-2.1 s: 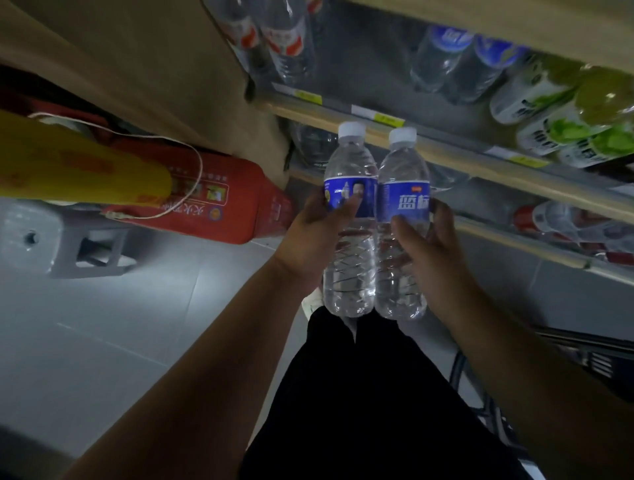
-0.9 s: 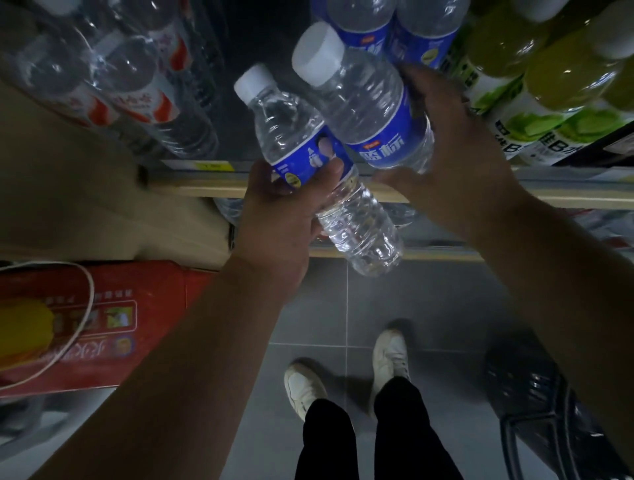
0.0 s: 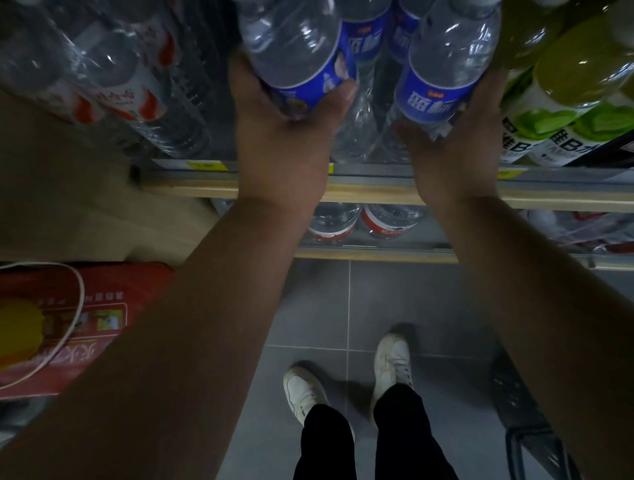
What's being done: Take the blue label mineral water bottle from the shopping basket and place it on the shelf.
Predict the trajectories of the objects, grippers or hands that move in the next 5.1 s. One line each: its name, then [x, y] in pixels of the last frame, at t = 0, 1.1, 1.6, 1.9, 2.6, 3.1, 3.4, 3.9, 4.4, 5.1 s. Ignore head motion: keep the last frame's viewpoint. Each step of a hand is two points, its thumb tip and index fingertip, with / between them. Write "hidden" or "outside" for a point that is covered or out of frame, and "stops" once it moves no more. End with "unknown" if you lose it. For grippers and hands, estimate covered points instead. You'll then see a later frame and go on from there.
blue label water bottle: [305, 71] [364, 82] [367, 86] [369, 96] stops
blue label water bottle: [438, 84] [439, 83] [436, 98] stops
blue label water bottle: hidden hidden hidden hidden hidden outside outside [567, 401] [572, 402] outside
left hand: [351, 92]/[284, 52] [381, 126]/[351, 75] [374, 154]/[340, 97] [377, 258]/[361, 183] [594, 433]/[633, 356] outside outside [597, 417]/[610, 380] [595, 422]/[604, 384] [572, 422]/[567, 386]
right hand: [392, 115]/[465, 61] [408, 132]/[435, 96] [416, 158]/[449, 118] [434, 262]/[470, 205] outside outside outside [559, 401]/[586, 399] [567, 401]/[588, 399] outside

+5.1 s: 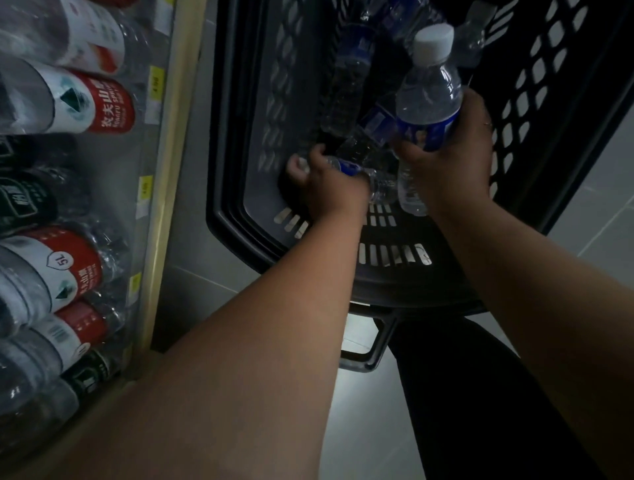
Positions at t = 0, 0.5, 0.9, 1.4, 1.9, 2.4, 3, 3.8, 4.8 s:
blue label water bottle: [355, 175] [371, 168] [390, 144] [366, 106] [283, 131] hidden hidden outside outside
blue label water bottle: [426, 127] [445, 120] [453, 112] [449, 131] hidden hidden hidden hidden outside
left hand: [363, 171]/[325, 143] [399, 146]/[366, 145] [408, 150]/[378, 127] [379, 129]/[350, 105] unknown
right hand: [396, 130]/[447, 82] [414, 119]/[468, 84] [419, 116]/[473, 81] [416, 126]/[467, 84] unknown

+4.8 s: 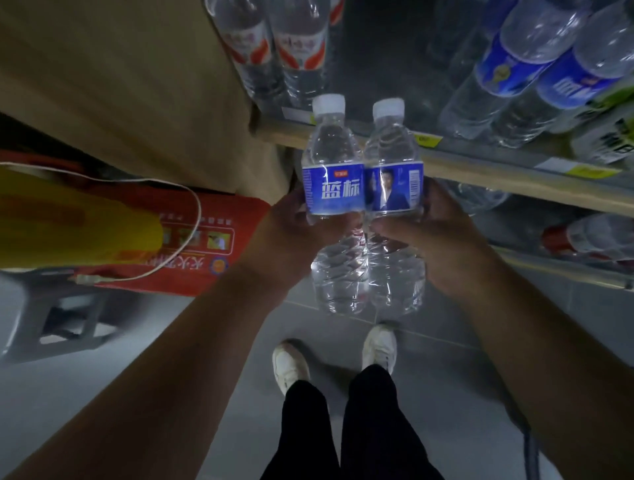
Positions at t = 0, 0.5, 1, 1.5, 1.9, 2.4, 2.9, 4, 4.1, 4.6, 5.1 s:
blue label water bottle: [335, 205] [347, 135] [328, 125] [321, 105] [346, 52] [358, 30] [383, 35] outside outside stops
blue label water bottle: [395, 205] [405, 94] [431, 38] [440, 46] [443, 50] [444, 53] [439, 50] outside outside outside outside
left hand: [359, 210]/[351, 198] [367, 148]/[353, 141] [351, 142]/[335, 132] [349, 134]/[302, 102] [382, 82]/[331, 56] [389, 61]/[327, 28] [395, 72]/[362, 34] [375, 40]/[362, 20] [375, 32]/[362, 13] [372, 98]/[369, 57] [373, 242]/[369, 192]
right hand: [369, 228]/[385, 187] [376, 138]/[408, 65] [403, 64]/outside [405, 73]/[471, 21] [408, 93]/[439, 74] [410, 96]/[442, 76] [408, 96]/[445, 64] [420, 38]/[456, 13] [419, 38]/[452, 16] [405, 92]/[419, 67] [420, 275]/[458, 236]

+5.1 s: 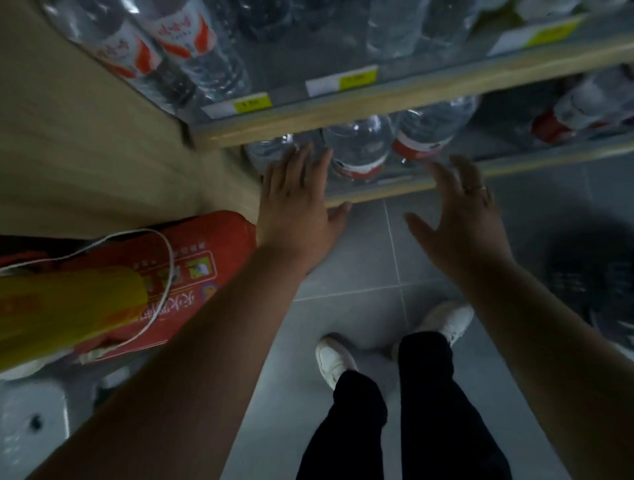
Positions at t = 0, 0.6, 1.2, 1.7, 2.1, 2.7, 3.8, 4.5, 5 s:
blue label water bottle: hidden hidden [612, 284] [612, 284] [612, 284] [614, 283] outside outside hidden
left hand: [344, 201]/[320, 153] [633, 270]/[607, 217] outside outside [620, 296]/[620, 268] [613, 292]/[623, 265] outside outside unknown
right hand: [408, 214]/[431, 157] outside outside outside outside outside outside outside unknown

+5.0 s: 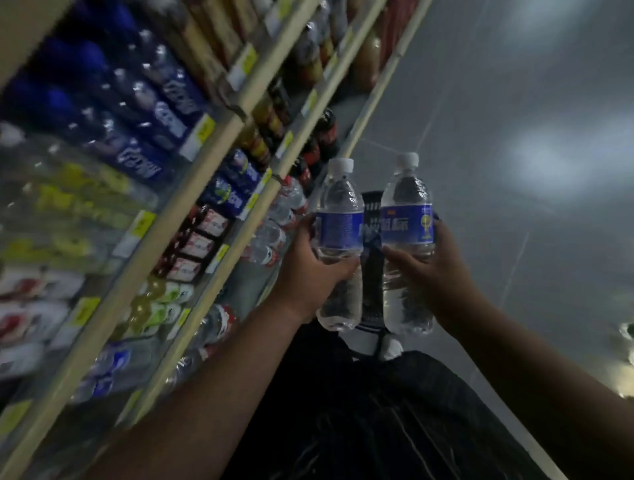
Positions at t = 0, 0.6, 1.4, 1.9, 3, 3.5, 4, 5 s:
blue label water bottle: [340, 243] outside outside outside outside outside outside [55, 445]
blue label water bottle: [407, 242] outside outside outside [81, 468] [63, 442] [73, 415] [74, 412]
left hand: [358, 258]/[332, 217] outside outside outside outside [93, 479]/outside [68, 474]/outside [74, 434]/[42, 446]
right hand: [385, 249]/[407, 220] outside/[112, 478] outside outside [106, 468]/[73, 448] [77, 445]/[55, 426] [83, 428]/[77, 396] [92, 420]/[88, 393]

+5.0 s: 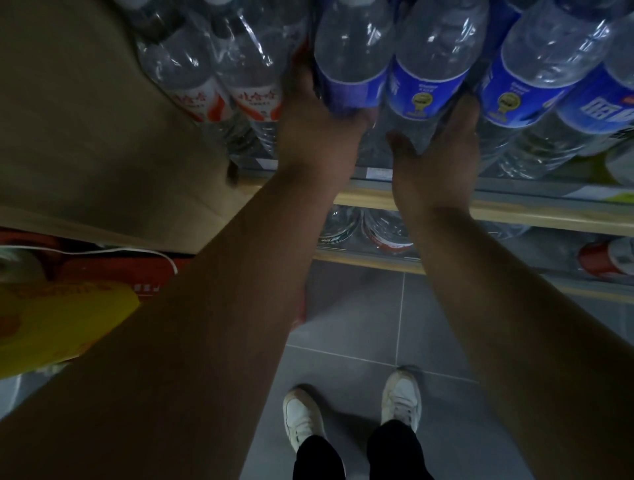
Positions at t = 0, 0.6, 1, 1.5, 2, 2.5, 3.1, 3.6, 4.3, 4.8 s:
blue label water bottle: [352, 84] [348, 63] [352, 45] [354, 72] hidden hidden hidden hidden hidden hidden
blue label water bottle: [424, 84] [418, 61] [422, 41] [414, 74] hidden hidden hidden hidden hidden hidden
left hand: [370, 111]/[325, 62] [356, 108]/[332, 85] [355, 101]/[325, 73] [357, 231]/[339, 179] [423, 398]/[441, 323] outside outside outside outside outside
right hand: [390, 131]/[441, 92] [401, 113]/[441, 70] [401, 97]/[443, 47] [419, 224]/[433, 181] [499, 402]/[570, 366] outside outside outside outside outside

